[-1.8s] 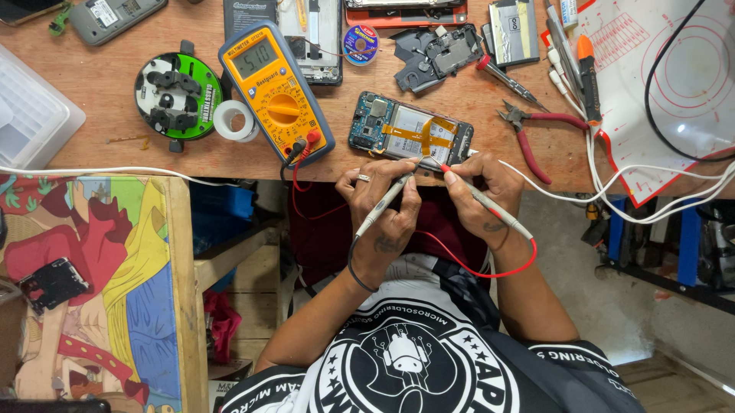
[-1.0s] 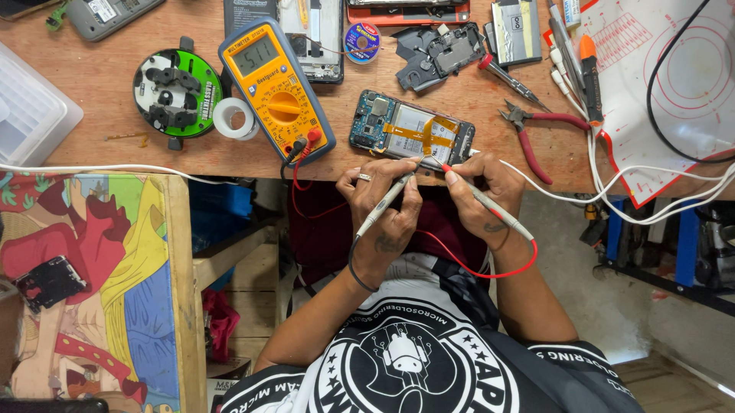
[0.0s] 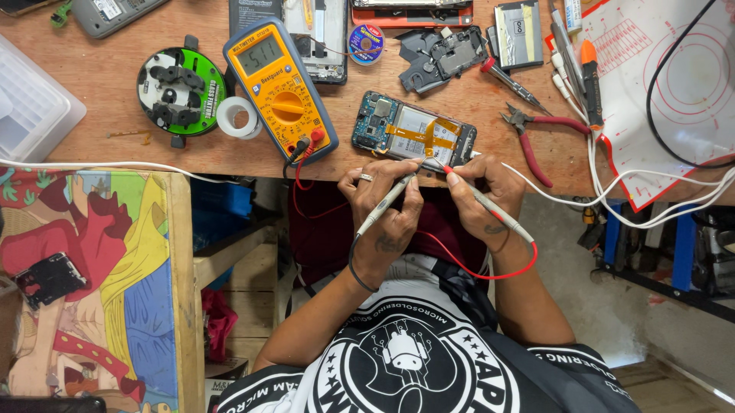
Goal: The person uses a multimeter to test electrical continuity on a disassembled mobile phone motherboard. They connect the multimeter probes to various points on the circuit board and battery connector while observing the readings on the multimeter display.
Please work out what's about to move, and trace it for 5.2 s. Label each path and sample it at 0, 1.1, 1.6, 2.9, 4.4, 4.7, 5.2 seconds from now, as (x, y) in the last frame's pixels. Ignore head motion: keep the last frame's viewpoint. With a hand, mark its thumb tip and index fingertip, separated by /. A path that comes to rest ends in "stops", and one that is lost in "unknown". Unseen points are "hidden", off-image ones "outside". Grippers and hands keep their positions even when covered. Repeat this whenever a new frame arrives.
grey multimeter probe with black lead: (384, 204) (382, 205) (380, 205) (351, 212) (344, 213) stops
grey multimeter probe with red lead: (488, 204) (487, 206) (485, 206) (434, 173) (424, 168) (440, 159) (425, 168)
left hand: (414, 182)/(417, 167) (413, 181)/(417, 164) (412, 182)/(413, 165) (384, 190)/(384, 177) stops
right hand: (454, 175)/(461, 175) (451, 176)/(457, 174) (450, 176)/(456, 175) (415, 153)/(397, 138) (395, 150)/(389, 134) (417, 147)/(404, 128) (402, 149)/(393, 130)

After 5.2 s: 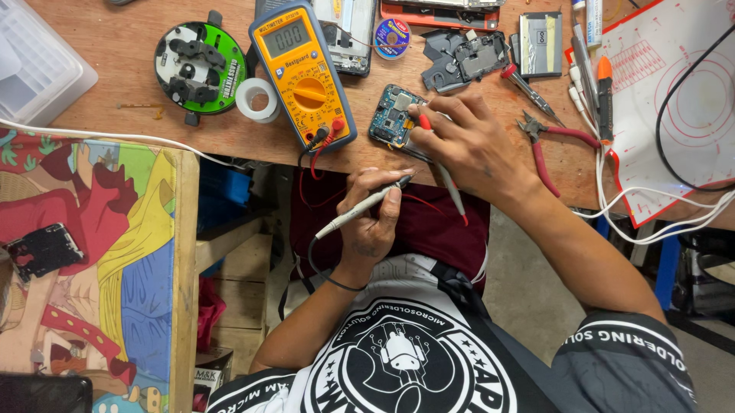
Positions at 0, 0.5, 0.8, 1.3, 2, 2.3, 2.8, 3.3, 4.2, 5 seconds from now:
grey multimeter probe with black lead: (362, 208) (359, 208) (357, 206) (359, 208) (340, 204) (347, 195) (351, 185) (348, 184) (357, 185) (359, 187)
grey multimeter probe with red lead: (443, 170) (438, 177) (443, 169) (438, 170) (456, 162) (504, 164) (482, 163) (475, 166) stops
left hand: (397, 189)/(402, 175) (396, 190)/(399, 177) (394, 189)/(397, 176) (396, 190)/(398, 177) (375, 182)/(376, 170) (375, 171)/(373, 156) (381, 159)/(380, 146) (377, 158)/(374, 144) (391, 157)/(391, 146) (392, 158)/(392, 145)
right hand: (422, 150)/(416, 130) (418, 153)/(415, 136) (425, 156)/(420, 132) (425, 148)/(419, 131) (431, 132)/(433, 123) (470, 133)/(455, 102) (429, 144)/(444, 141) (428, 144)/(444, 141) (427, 147)/(446, 152) (426, 145)/(444, 152)

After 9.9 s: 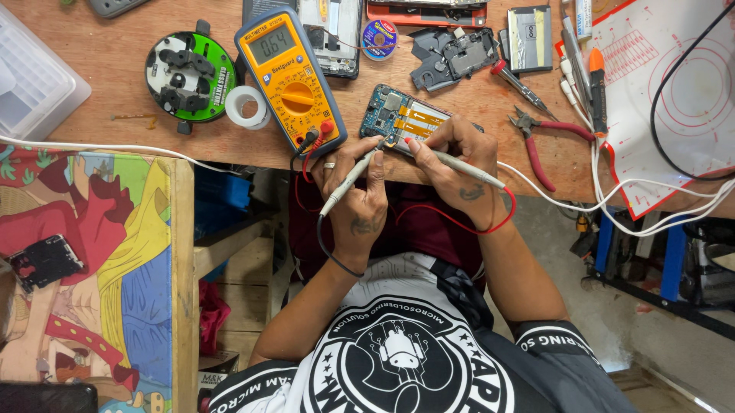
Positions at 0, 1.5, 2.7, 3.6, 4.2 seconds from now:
grey multimeter probe with black lead: (348, 182) (348, 182) (347, 182) (331, 208) (363, 223)
grey multimeter probe with red lead: (457, 163) (457, 164) (456, 164) (432, 124) (457, 176)
left hand: (382, 153)/(380, 142) (382, 153)/(380, 142) (382, 153)/(379, 143) (357, 178)/(352, 165) (395, 189)/(387, 178)
right hand: (412, 143)/(430, 147) (413, 141)/(432, 148) (411, 143)/(430, 149) (392, 152)/(407, 112) (410, 184)/(425, 150)

